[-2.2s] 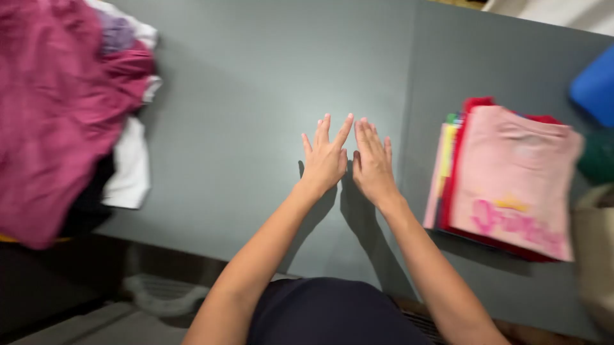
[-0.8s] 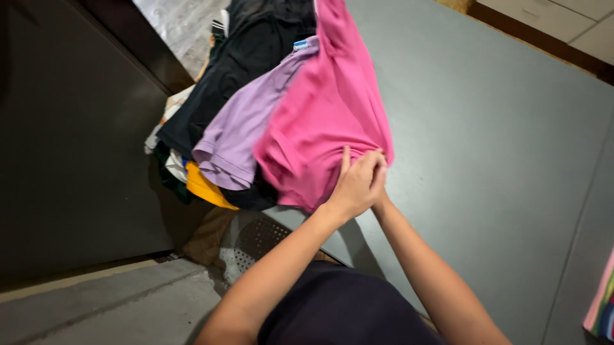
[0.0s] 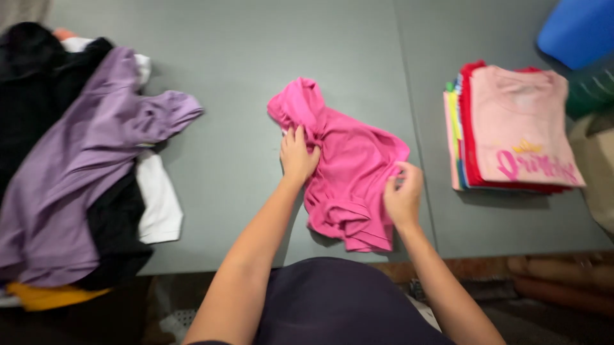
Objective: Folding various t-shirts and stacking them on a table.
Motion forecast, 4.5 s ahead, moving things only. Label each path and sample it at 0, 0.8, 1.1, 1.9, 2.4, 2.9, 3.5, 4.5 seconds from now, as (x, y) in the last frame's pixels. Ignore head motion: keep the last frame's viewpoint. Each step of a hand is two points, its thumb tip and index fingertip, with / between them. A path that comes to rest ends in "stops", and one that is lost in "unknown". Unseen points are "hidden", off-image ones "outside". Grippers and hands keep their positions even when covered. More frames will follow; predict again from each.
bright pink t-shirt: (347, 168) (364, 156) (349, 167) (333, 180) (324, 194) (321, 194) (318, 191) (302, 178)
left hand: (317, 148)/(296, 125) (307, 167)/(309, 151) (333, 194)/(317, 162) (311, 158)/(307, 145) (291, 166)/(316, 151) (329, 165)/(328, 149) (284, 155)/(307, 149) (242, 156)/(262, 151)
right hand: (396, 177)/(404, 162) (348, 159)/(354, 139) (374, 159)/(363, 140) (333, 179)/(328, 157) (328, 177)/(316, 151) (338, 166)/(337, 148) (365, 143)/(351, 144) (410, 125)/(391, 121)

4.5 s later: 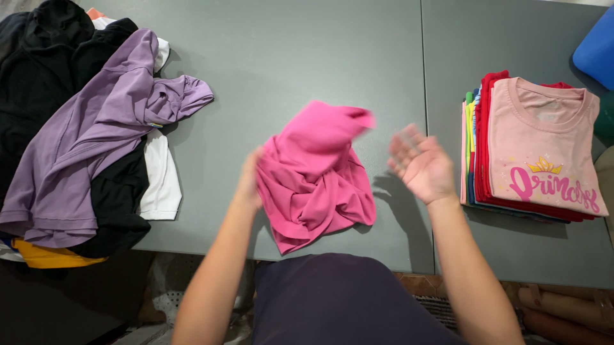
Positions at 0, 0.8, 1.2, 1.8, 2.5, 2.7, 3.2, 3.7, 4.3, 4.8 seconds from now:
bright pink t-shirt: (315, 174) (307, 175) (309, 182) (311, 193) (317, 195) (320, 196) (317, 193) (322, 187) (318, 191) (327, 187)
left hand: (261, 148)/(280, 147) (224, 152)/(241, 141) (284, 178)/(279, 169) (274, 191)/(283, 170) (306, 194)/(304, 161) (300, 188)/(295, 173) (262, 168)/(287, 157) (320, 182)/(323, 162) (291, 183)/(312, 171) (332, 203)/(336, 180)
right hand: (428, 138)/(410, 132) (396, 173)/(389, 168) (336, 171)/(338, 164) (387, 128)/(377, 131) (354, 167)/(338, 169) (354, 172)/(337, 179) (367, 156)/(353, 153) (350, 164)/(334, 159) (364, 167)/(367, 167) (384, 145)/(390, 141)

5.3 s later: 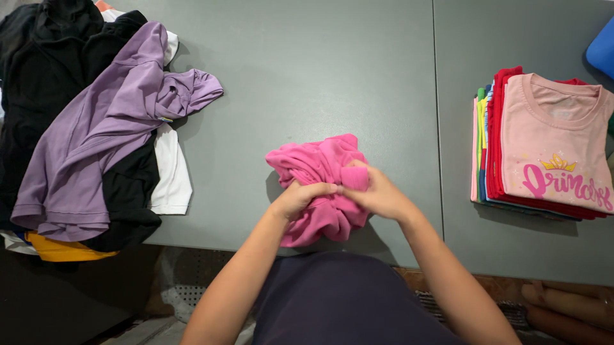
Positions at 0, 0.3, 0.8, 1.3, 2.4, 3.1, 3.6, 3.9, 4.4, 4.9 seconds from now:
bright pink t-shirt: (321, 187) (331, 177) (338, 162) (334, 153) (327, 155) (323, 155) (319, 159) (318, 158) (313, 165) (331, 220)
left hand: (333, 188)/(338, 177) (279, 196)/(286, 170) (256, 174)/(269, 166) (277, 148)/(285, 153) (238, 175)/(253, 170) (252, 202)/(242, 197) (246, 197)/(237, 193) (203, 207)/(201, 193) (216, 185)/(211, 163) (298, 201)/(319, 201)
right hand: (339, 195)/(339, 179) (410, 124)/(408, 130) (303, 194)/(302, 171) (397, 145)/(391, 144) (410, 166)/(416, 164) (396, 170)/(406, 167) (396, 169)/(402, 166) (416, 176)/(420, 168) (394, 155)/(388, 128) (371, 185)/(353, 189)

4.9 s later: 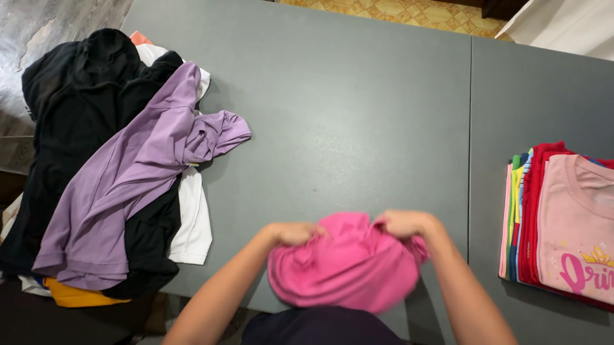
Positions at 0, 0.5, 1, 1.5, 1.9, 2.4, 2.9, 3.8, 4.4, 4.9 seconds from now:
bright pink t-shirt: (343, 264) (320, 69) (368, 173) (370, 165) (366, 165) (362, 174) (356, 188) (366, 203) (365, 192) (358, 184)
lavender polo shirt: (129, 177) (129, 177) (129, 177) (136, 178) (136, 179) (142, 170) stops
left hand: (311, 242)/(332, 244) (219, 162)/(233, 152) (400, 289)/(406, 283) (237, 167)/(227, 162) (232, 113)/(217, 109) (261, 161)/(255, 147) (268, 202)/(253, 180) (244, 287)/(247, 266) (254, 223)/(237, 222) (238, 189)/(232, 180)
right hand: (388, 232)/(369, 232) (438, 116)/(440, 112) (494, 165)/(516, 157) (311, 194)/(316, 171) (286, 200)/(285, 177) (298, 238)/(283, 223) (408, 243)/(427, 224) (288, 289)/(282, 280) (343, 259)/(336, 256) (445, 263)/(464, 248)

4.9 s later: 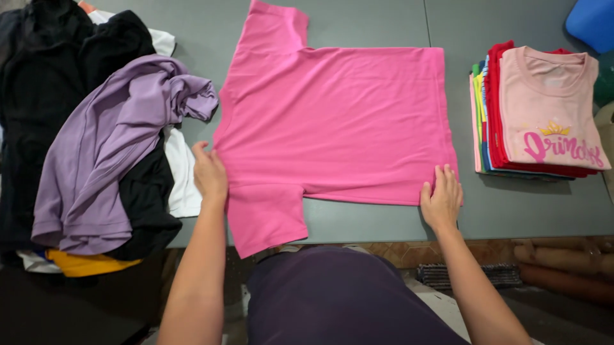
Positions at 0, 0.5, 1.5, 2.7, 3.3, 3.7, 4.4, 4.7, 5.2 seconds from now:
bright pink t-shirt: (331, 125) (324, 129) (330, 123) (323, 154) (321, 165) (325, 162) (337, 157) (330, 153) (325, 136)
left hand: (214, 151)/(205, 144) (244, 162)/(218, 146) (291, 203)/(280, 204) (266, 198)/(221, 184) (241, 115)/(227, 100) (233, 81)/(209, 77) (234, 61)/(220, 61) (221, 48)/(215, 45) (314, 136)/(295, 109)
right hand: (427, 183)/(442, 165) (440, 165)/(448, 166) (457, 187)/(455, 189) (388, 208)/(407, 179) (418, 111)/(426, 103) (424, 75)/(431, 91) (428, 76)/(428, 75) (430, 69)/(432, 67) (342, 134)/(354, 108)

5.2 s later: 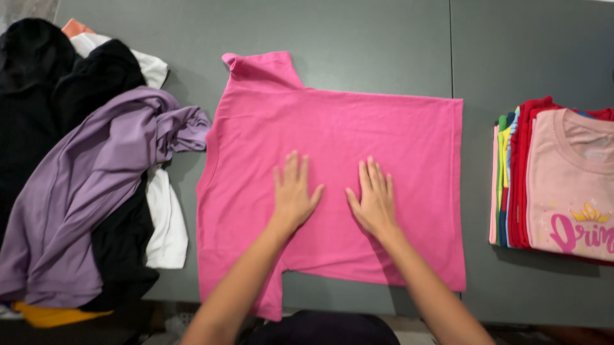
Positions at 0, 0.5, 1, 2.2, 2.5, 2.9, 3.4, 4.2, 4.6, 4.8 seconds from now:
bright pink t-shirt: (331, 184) (324, 182) (318, 191) (315, 196) (316, 201) (314, 203) (320, 194) (318, 217) stops
left hand: (319, 185)/(301, 154) (234, 253)/(217, 221) (211, 301)/(209, 293) (188, 220)/(176, 222) (195, 221)/(179, 212) (188, 224)/(173, 214) (285, 247)/(280, 244) (334, 266)/(339, 235) (231, 223)/(205, 200) (234, 233)/(209, 209)
right hand: (350, 188)/(366, 160) (400, 270)/(417, 239) (439, 277)/(433, 258) (442, 240)/(465, 232) (439, 231)/(467, 224) (447, 234)/(463, 228) (442, 228)/(464, 218) (324, 247)/(326, 218) (401, 230)/(428, 207) (410, 240)/(436, 217)

